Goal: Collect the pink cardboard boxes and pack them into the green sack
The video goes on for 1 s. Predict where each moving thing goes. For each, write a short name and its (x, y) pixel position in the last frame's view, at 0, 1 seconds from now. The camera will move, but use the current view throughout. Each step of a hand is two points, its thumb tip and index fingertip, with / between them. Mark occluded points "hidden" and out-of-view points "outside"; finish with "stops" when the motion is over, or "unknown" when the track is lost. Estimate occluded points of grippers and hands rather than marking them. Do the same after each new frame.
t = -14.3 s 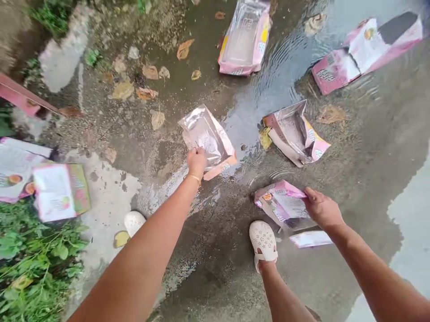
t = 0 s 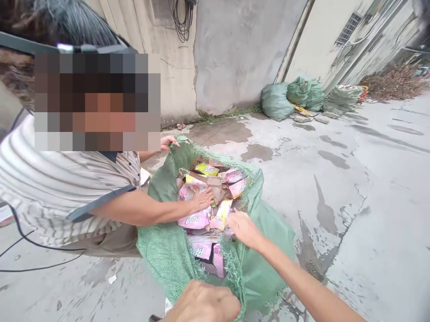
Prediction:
green woven sack: (215, 237) (228, 228)
left hand: (232, 313)/(217, 317) outside
right hand: (229, 216)/(231, 226) (257, 233)/(249, 217)

